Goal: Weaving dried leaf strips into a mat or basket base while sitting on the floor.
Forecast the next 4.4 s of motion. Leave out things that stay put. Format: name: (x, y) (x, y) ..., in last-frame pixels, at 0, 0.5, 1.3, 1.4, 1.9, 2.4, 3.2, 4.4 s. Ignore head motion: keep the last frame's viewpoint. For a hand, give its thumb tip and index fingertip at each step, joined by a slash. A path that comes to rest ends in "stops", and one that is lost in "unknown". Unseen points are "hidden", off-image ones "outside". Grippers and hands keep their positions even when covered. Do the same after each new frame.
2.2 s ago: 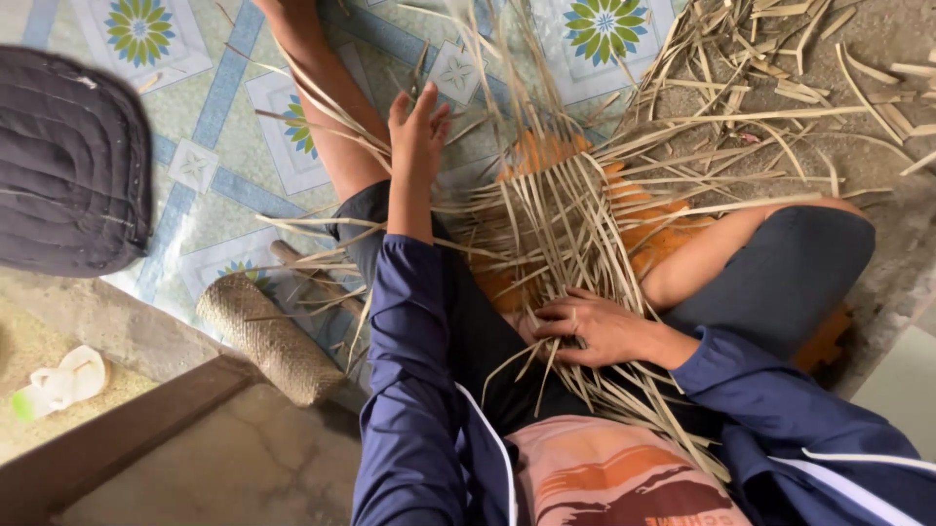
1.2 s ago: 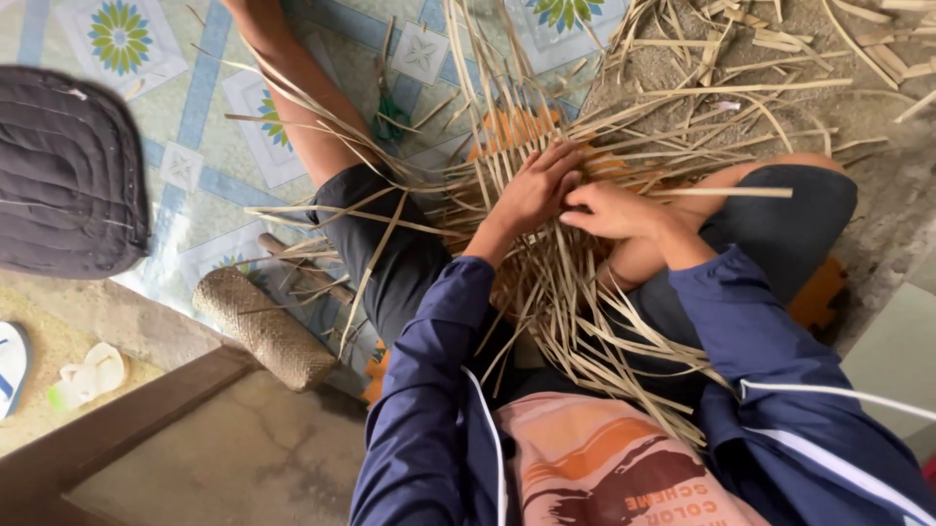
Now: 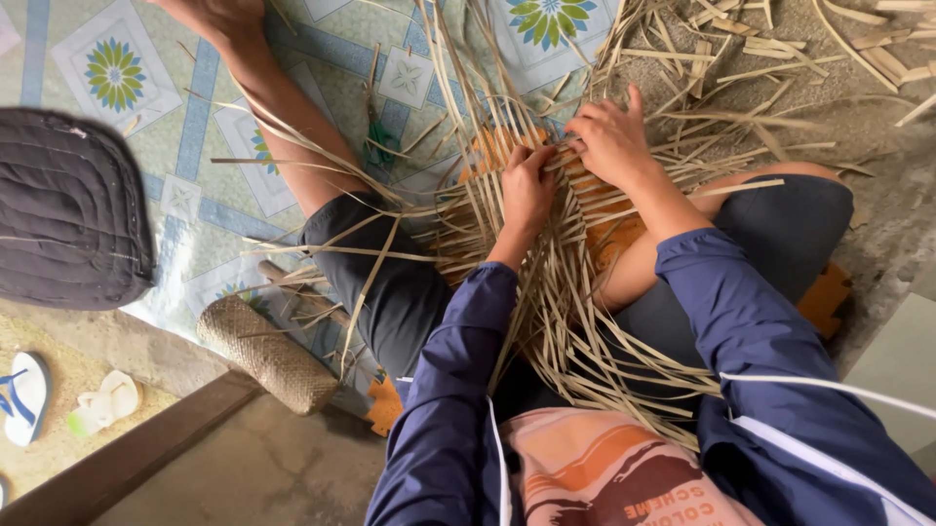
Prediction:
left hand: (545, 172)/(552, 149) (564, 160)/(552, 149) (545, 149)/(538, 147) (543, 144)/(538, 144) (539, 125)/(535, 122) (391, 214)/(325, 210) (581, 178)/(549, 136) (587, 175)/(553, 134)
right hand: (575, 143)/(568, 128) (557, 179)/(546, 153) (547, 142)/(550, 135) (552, 134)/(556, 132) (555, 132)/(554, 122) (547, 149)/(547, 141) (607, 204)/(603, 195) (622, 210)/(602, 180)

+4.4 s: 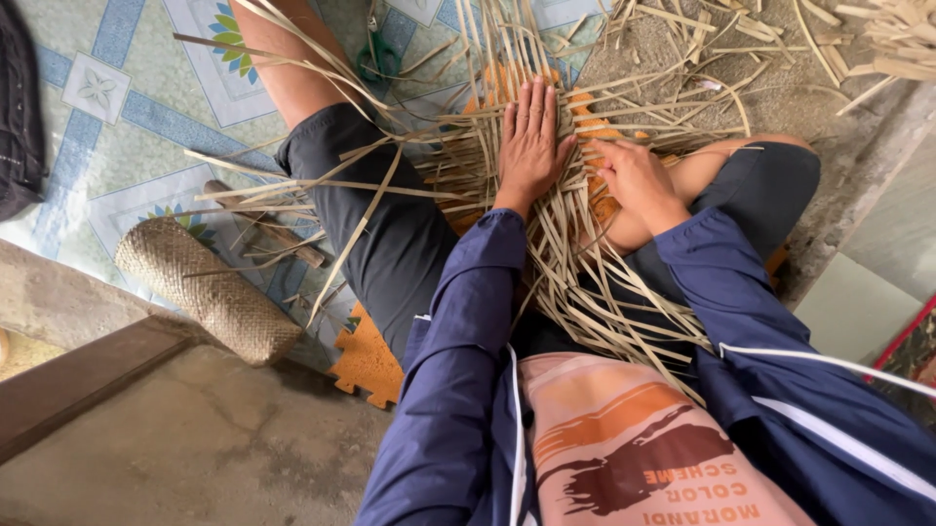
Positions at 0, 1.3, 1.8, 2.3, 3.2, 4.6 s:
partly woven mat of dried leaf strips: (535, 164) (537, 166) (537, 163) (531, 161) (533, 154) (526, 144)
left hand: (574, 134)/(547, 86) (575, 137)/(548, 90) (572, 138)/(545, 88) (563, 137)/(544, 99) (566, 139)/(547, 102) (569, 154)/(563, 130)
right hand: (608, 171)/(592, 139) (611, 167)/(596, 126) (611, 144)/(592, 124) (588, 95)/(554, 78) (553, 93)/(526, 89) (495, 104)/(480, 106)

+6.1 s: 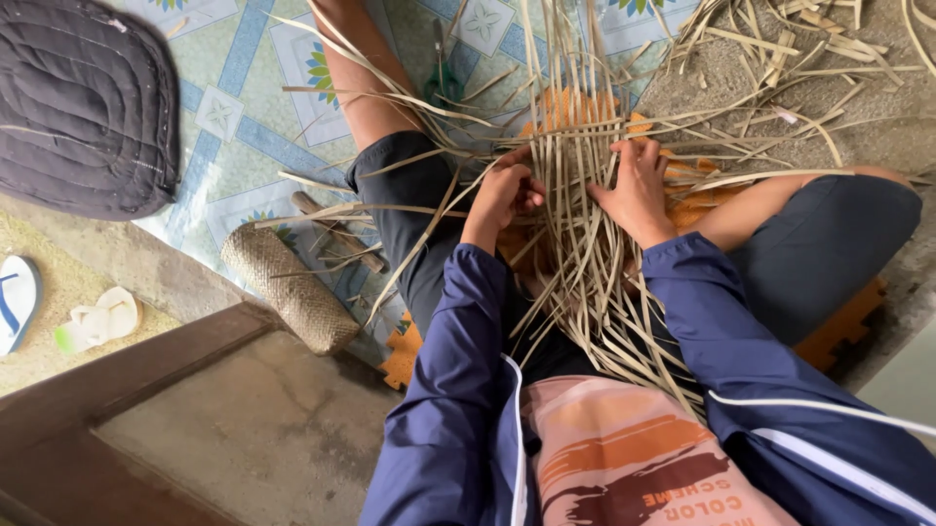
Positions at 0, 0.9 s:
left hand: (524, 168)/(524, 149) (518, 202)/(525, 206)

